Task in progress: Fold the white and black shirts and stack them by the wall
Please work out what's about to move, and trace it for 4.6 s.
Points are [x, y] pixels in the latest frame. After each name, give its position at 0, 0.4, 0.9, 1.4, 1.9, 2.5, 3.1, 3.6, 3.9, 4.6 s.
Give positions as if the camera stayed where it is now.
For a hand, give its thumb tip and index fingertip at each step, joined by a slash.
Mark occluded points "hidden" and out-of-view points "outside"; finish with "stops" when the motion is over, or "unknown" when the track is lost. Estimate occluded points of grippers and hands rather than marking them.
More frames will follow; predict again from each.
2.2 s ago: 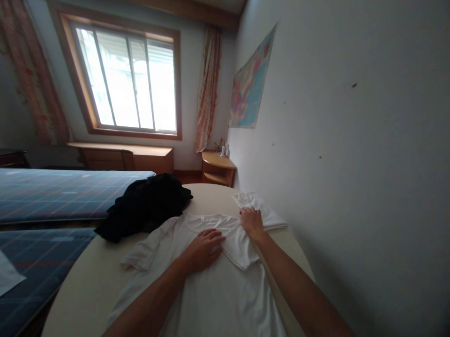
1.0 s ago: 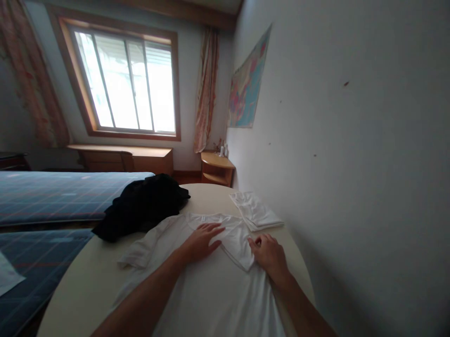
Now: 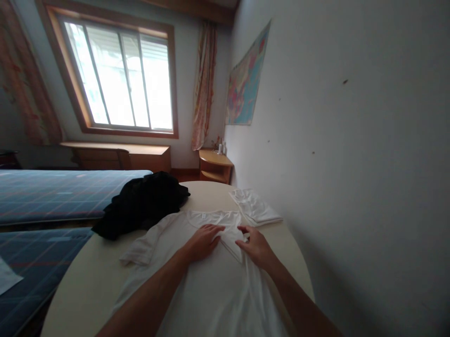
white T-shirt: [204, 284] [201, 283] [201, 287] [201, 290] [192, 290] [192, 285] [193, 281] [208, 261] [210, 257] [210, 254]
left hand: [219, 237]/[227, 229] [220, 234]/[226, 228] [229, 239]/[229, 235] [223, 234]/[230, 234] [210, 228]/[214, 218] [206, 229]/[213, 222] [207, 223]/[213, 217] [201, 225]/[197, 215] [200, 219]/[198, 210] [204, 218]/[201, 210]
right hand: [238, 240]/[236, 226] [225, 265]/[216, 242] [238, 280]/[239, 282] [239, 286]/[239, 276] [219, 305]/[208, 280] [215, 263]/[208, 255] [204, 246]/[213, 230] [217, 226]/[220, 214] [218, 222]/[221, 210] [217, 219]/[221, 207]

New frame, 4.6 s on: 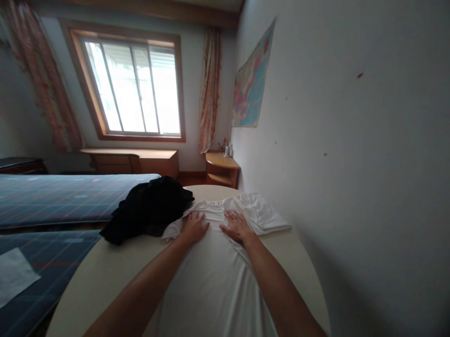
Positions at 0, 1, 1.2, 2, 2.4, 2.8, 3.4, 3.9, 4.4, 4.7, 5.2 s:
white T-shirt: [214, 262] [222, 278] [223, 282] [218, 280] [222, 281] [216, 277] [213, 276] [212, 270] [212, 268] stops
left hand: [208, 224]/[205, 215] [227, 244]/[235, 243] [227, 243]/[233, 242] [231, 256]/[232, 240] [238, 273]/[239, 252] [209, 250]/[210, 238] [170, 237]/[170, 235] [168, 231]/[157, 224] [156, 222]/[155, 215] [163, 222]/[162, 212] [180, 229]/[182, 217]
right hand: [220, 225]/[225, 213] [276, 290]/[283, 294] [280, 309]/[274, 295] [242, 290]/[237, 264] [241, 255]/[240, 254] [221, 235]/[226, 224] [218, 238]/[226, 229] [190, 237]/[196, 224] [182, 228]/[187, 217] [181, 229]/[188, 217] [189, 211]/[188, 221]

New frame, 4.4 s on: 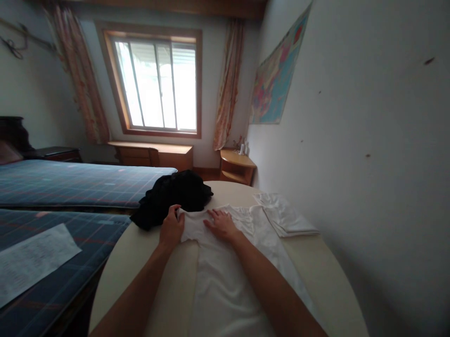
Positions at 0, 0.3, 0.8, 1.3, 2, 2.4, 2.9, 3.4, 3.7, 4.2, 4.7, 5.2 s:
white T-shirt: [233, 263] [233, 262] [235, 262] [235, 264] [236, 264] [236, 263] [235, 261] [234, 259] [235, 259] [237, 260] [255, 264] [253, 263]
left hand: [181, 213]/[180, 206] [188, 214]/[186, 204] [204, 222]/[206, 211] [209, 247]/[209, 223] [198, 239]/[200, 239] [203, 237]/[199, 238] [201, 236]/[199, 235] [202, 229]/[201, 227] [203, 230]/[204, 227] [213, 231]/[213, 230] [240, 253]/[246, 236] [241, 261]/[242, 241]
right hand: [204, 221]/[208, 211] [202, 222]/[208, 211] [211, 205]/[209, 216] [228, 226]/[223, 216] [211, 250]/[211, 240] [210, 227]/[209, 217] [224, 214]/[229, 208] [230, 216]/[239, 208] [212, 210]/[216, 213] [213, 217]/[214, 219] [246, 218]/[243, 208] [241, 241]/[238, 231]

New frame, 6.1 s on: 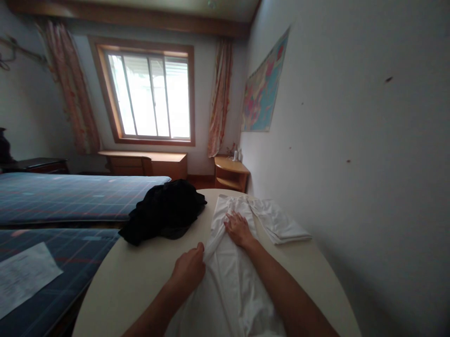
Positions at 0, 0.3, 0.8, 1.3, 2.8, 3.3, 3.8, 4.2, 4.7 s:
white T-shirt: [232, 251] [232, 255] [237, 255] [234, 253] [232, 236] [235, 240] [235, 242] [235, 243] [236, 247]
left hand: [199, 264]/[203, 253] [197, 257]/[202, 251] [225, 286]/[227, 266] [204, 269]/[204, 267] [223, 277]/[218, 263] [212, 279]/[212, 276] [215, 272]/[214, 271] [218, 268]/[216, 265] [233, 268]/[232, 273]
right hand: [225, 222]/[227, 214] [226, 255]/[230, 236] [229, 262]/[230, 242] [228, 264]/[223, 249] [227, 236]/[229, 223] [238, 280]/[241, 253] [235, 285]/[235, 264] outside/[225, 315] outside

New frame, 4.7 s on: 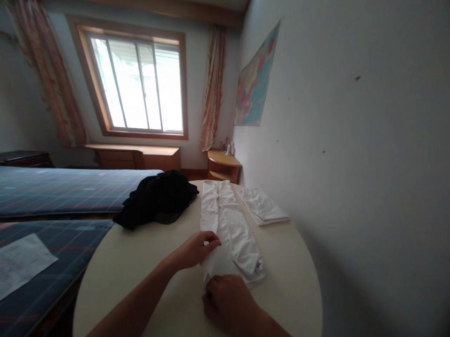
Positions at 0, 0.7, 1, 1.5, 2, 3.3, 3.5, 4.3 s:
left hand: [220, 242]/[219, 248] [207, 238]/[209, 237] [206, 240]/[209, 229] [205, 246]/[206, 228] [204, 248]/[206, 229] [224, 297]/[231, 283] [215, 273]/[224, 266] [234, 279]/[246, 270]
right hand: [208, 298]/[209, 301] [231, 258]/[222, 253] [228, 256]/[220, 250] [224, 232]/[223, 229] [222, 220]/[222, 215] [226, 244]/[225, 230] [222, 236]/[222, 226] [257, 271]/[249, 265]

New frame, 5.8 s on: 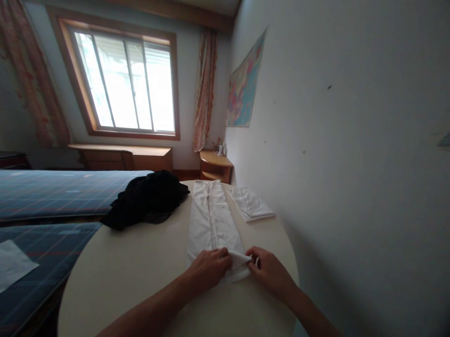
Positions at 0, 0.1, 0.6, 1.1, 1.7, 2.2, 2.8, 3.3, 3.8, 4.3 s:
left hand: [227, 266]/[229, 269] [225, 263]/[229, 264] [223, 273]/[230, 274] [219, 284]/[225, 277] [208, 274]/[211, 276] [212, 283]/[215, 284] [207, 280]/[208, 273] [188, 253]/[192, 246] [193, 255]/[200, 243] [198, 279]/[209, 253]
right hand: [252, 265]/[246, 261] [253, 266]/[246, 262] [251, 276]/[242, 272] [242, 284]/[235, 275] [224, 271]/[218, 269] [215, 242]/[211, 245] [217, 251]/[209, 246] [211, 300]/[204, 279] [208, 280]/[204, 275] [214, 269]/[209, 262]

